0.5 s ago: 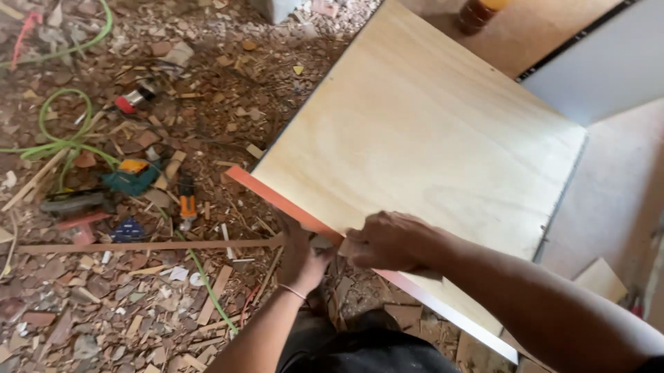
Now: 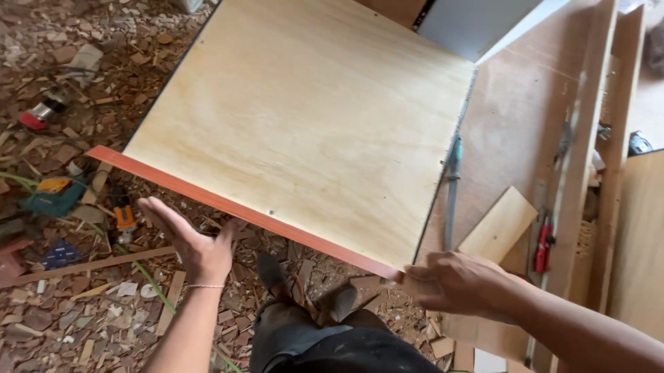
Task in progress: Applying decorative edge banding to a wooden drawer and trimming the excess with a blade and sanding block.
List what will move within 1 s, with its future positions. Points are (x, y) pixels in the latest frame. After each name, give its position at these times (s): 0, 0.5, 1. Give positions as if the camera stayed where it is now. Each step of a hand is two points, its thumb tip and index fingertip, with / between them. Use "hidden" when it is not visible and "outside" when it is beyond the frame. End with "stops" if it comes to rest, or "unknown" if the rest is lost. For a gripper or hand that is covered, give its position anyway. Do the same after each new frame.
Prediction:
brown wooden sanding block: (423, 286) (508, 249) (508, 249)
left hand: (240, 217)/(145, 198) (354, 261)/(351, 251) (408, 290)/(408, 280)
right hand: (420, 302)/(406, 273) (482, 264)/(496, 237) (432, 297)/(418, 273)

